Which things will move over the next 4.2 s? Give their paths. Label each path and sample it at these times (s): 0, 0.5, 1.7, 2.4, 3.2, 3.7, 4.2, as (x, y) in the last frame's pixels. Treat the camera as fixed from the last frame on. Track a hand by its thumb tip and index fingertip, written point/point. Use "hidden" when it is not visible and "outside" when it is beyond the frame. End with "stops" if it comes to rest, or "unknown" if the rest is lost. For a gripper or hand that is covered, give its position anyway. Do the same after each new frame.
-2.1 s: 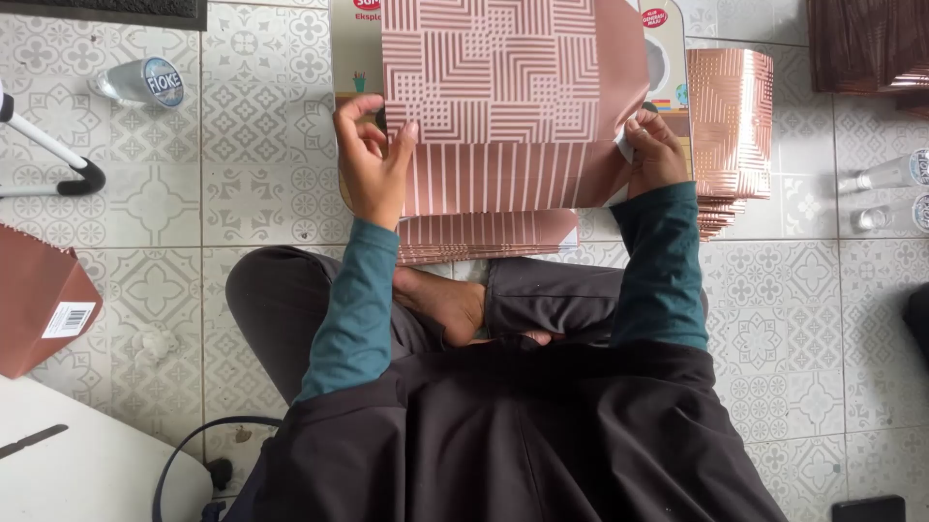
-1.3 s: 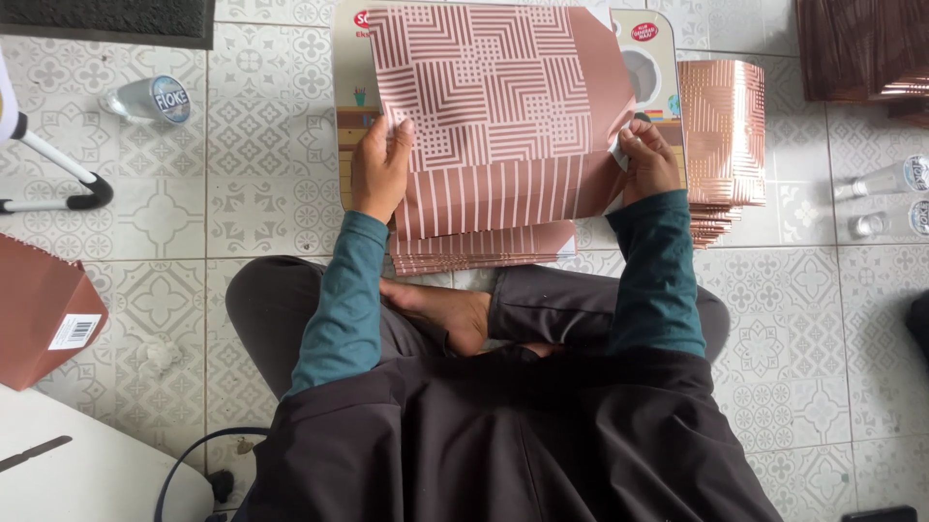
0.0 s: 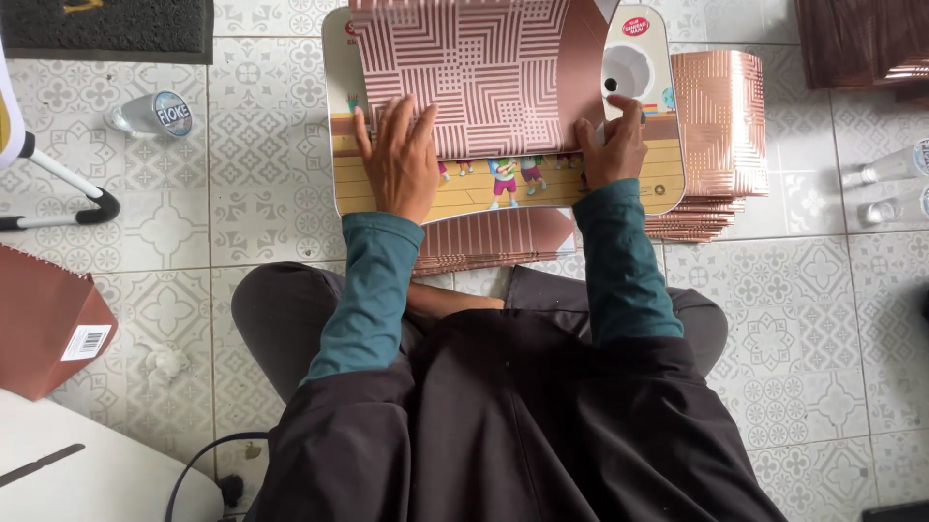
left hand: (426, 130)/(435, 110) (466, 149)/(443, 105) (464, 153)/(444, 110) (445, 137)/(446, 112) (431, 106)/(426, 133) (436, 147)/(439, 117) (436, 147)/(440, 122)
right hand: (585, 124)/(610, 104) (530, 146)/(540, 137) (532, 169)/(528, 155) (553, 167)/(557, 153) (373, 194)/(380, 195) (464, 176)/(461, 169) (592, 152)/(591, 145)

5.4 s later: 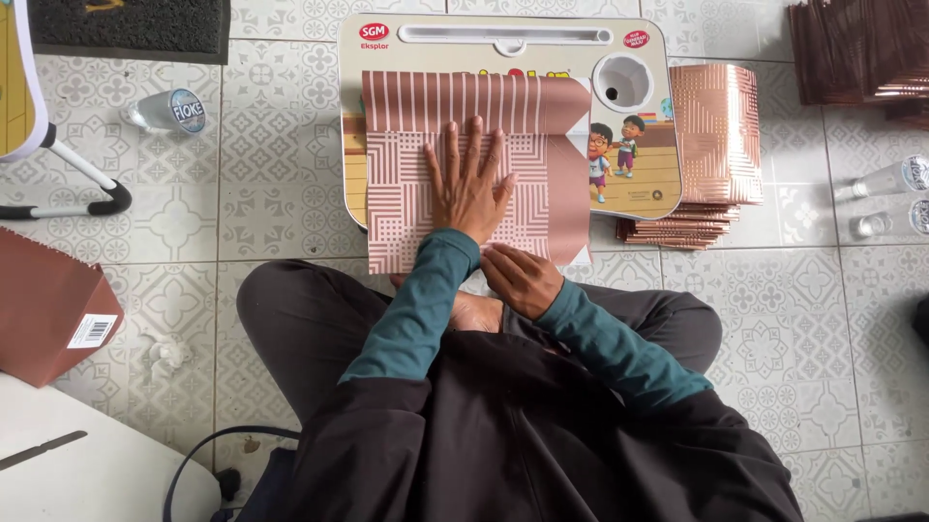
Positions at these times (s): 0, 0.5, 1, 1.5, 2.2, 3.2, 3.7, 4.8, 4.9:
rose-gold patterned paper bag: (476, 174) (473, 170) (476, 170) (471, 173) (469, 168) (475, 149) (483, 135) (480, 112) (480, 114)
left hand: (511, 174)/(498, 129) (511, 179)/(495, 140) (508, 174)/(495, 130) (509, 175)/(495, 127) (503, 177)/(487, 137) (465, 157)/(468, 123) (431, 184)/(419, 148) (443, 138)/(404, 104) (442, 141)/(405, 102)
right hand: (485, 273)/(480, 260) (485, 147)/(476, 118) (466, 93)/(465, 70) (554, 94)/(551, 79) (439, 87)/(442, 77) (527, 59)/(525, 55) (617, 116)/(633, 107) (534, 138)/(580, 99) (535, 141)/(580, 99)

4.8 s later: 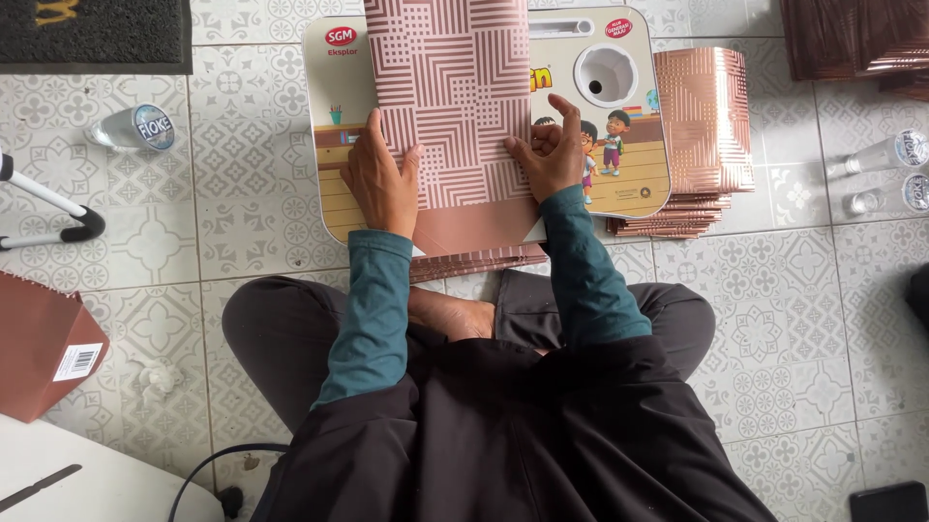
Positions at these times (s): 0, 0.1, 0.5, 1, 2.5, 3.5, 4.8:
rose-gold patterned paper bag: (456, 116) (456, 117) (457, 124) (457, 124) (454, 133) stops
left hand: (419, 145)/(374, 113) (418, 148)/(375, 110) (418, 148)/(394, 111) (413, 143)/(390, 114) (397, 146)/(398, 133) (401, 150)/(403, 120) (401, 154)/(397, 120)
right hand: (514, 139)/(559, 96) (515, 142)/(560, 96) (505, 137)/(517, 90) (405, 99)/(384, 66) (402, 98)/(389, 59) (417, 181)/(408, 159) (429, 250)/(419, 209)

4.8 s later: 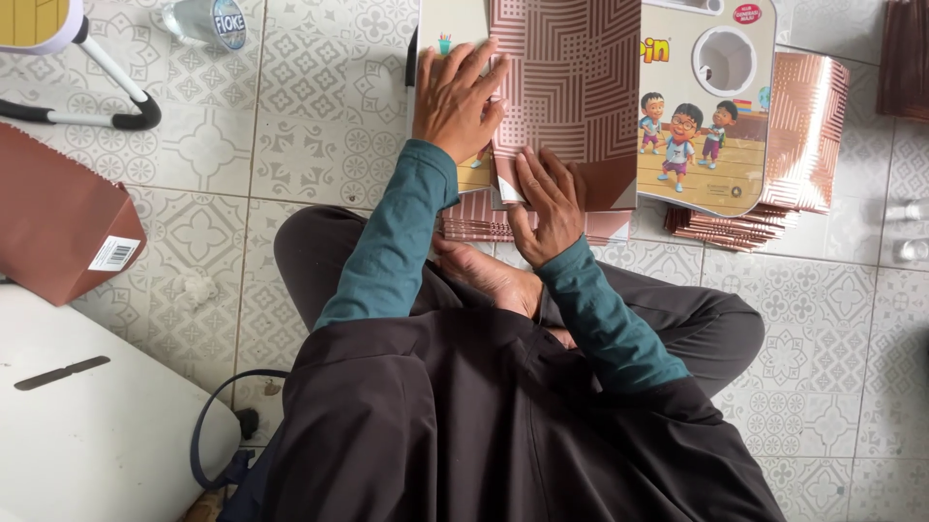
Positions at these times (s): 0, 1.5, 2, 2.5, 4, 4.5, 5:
left hand: (499, 98)/(506, 61) (584, 103)/(541, 60) (532, 112)/(604, 75) (574, 112)/(603, 81) (611, 138)/(609, 79) (608, 137)/(600, 62) (583, 120)/(610, 77)
right hand: (515, 204)/(516, 158) (526, 220)/(510, 203) (624, 125)/(622, 89) (617, 136)/(618, 105) (590, 8)/outside (596, 81)/(598, 65) (610, 141)/(603, 130)

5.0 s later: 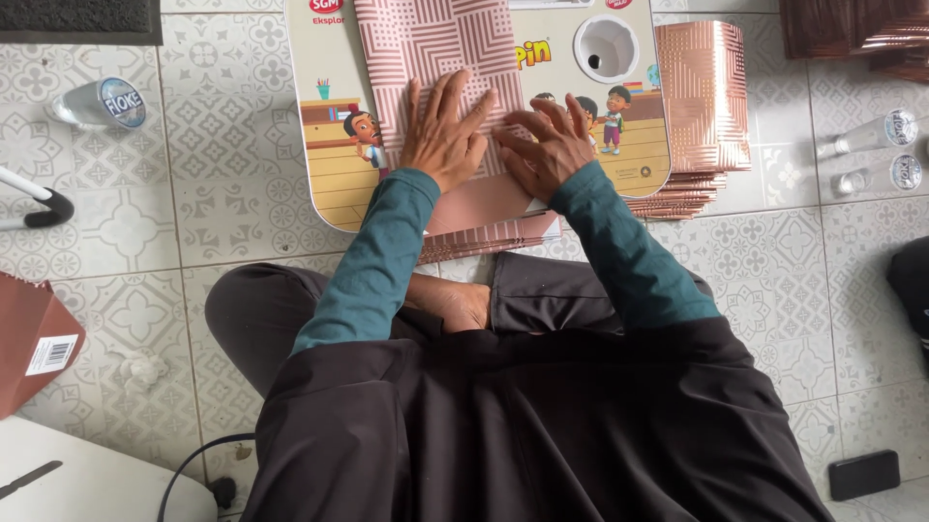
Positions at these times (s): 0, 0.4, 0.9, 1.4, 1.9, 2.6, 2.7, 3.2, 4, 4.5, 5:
rose-gold patterned paper bag: (450, 104) (451, 111) (455, 118) (451, 114) (457, 115) (544, 279) (544, 280) (542, 286) (523, 259) (513, 249) (512, 250)
left hand: (479, 133)/(494, 87) (501, 139)/(493, 88) (500, 146)/(490, 90) (502, 146)/(489, 90) (394, 71)/(403, 30) (576, 371)/(577, 307) (606, 378)/(623, 340) (563, 395)/(509, 371) (496, 345)/(506, 295) (513, 341)/(490, 296) (503, 304)/(482, 304)
right hand: (506, 150)/(498, 140) (495, 226)/(506, 173) (513, 202)/(510, 202) (514, 209)/(510, 206) (521, 196)/(506, 183) (611, 349)/(617, 313) (571, 356)/(579, 318) (544, 365)/(547, 332) (558, 307)/(554, 291) (516, 357)/(530, 281) (535, 328)/(525, 308)

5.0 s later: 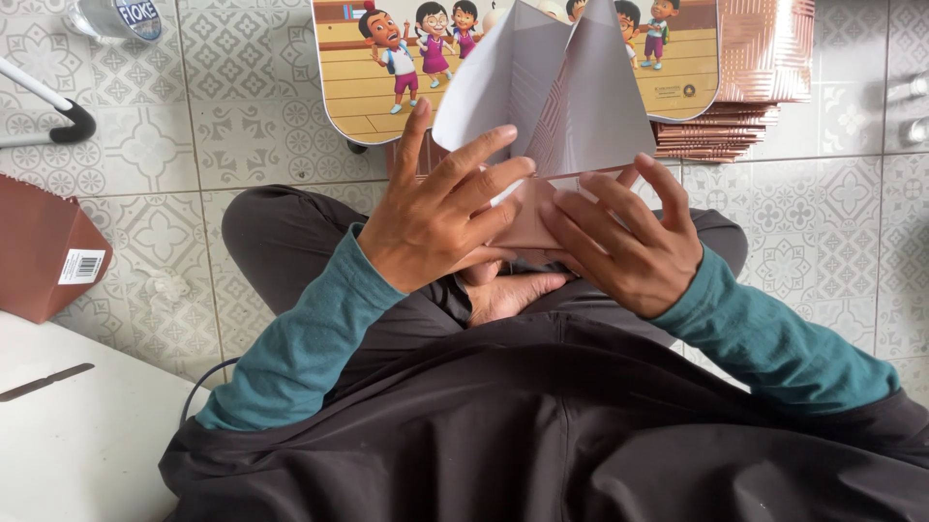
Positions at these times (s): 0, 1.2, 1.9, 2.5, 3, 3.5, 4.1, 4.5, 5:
rose-gold patterned paper bag: (540, 142) (548, 125) (549, 122) (575, 136) (560, 137) (555, 142) (539, 156) (538, 194) (547, 231)
left hand: (527, 202)/(505, 204) (524, 212)/(509, 227) (525, 201)/(508, 216) (503, 208)/(521, 228) (579, 278)/(525, 236) (568, 268)/(545, 222) (503, 182)/(464, 126) (493, 165)/(506, 135) (510, 184)/(525, 178)
right hand: (559, 231)/(550, 208) (570, 219)/(576, 219) (580, 219)/(586, 202) (571, 225)/(571, 190) (565, 213)/(575, 209) (555, 231)/(551, 226) (582, 217)/(578, 224) (579, 259)/(571, 199) (580, 166)/(584, 151)

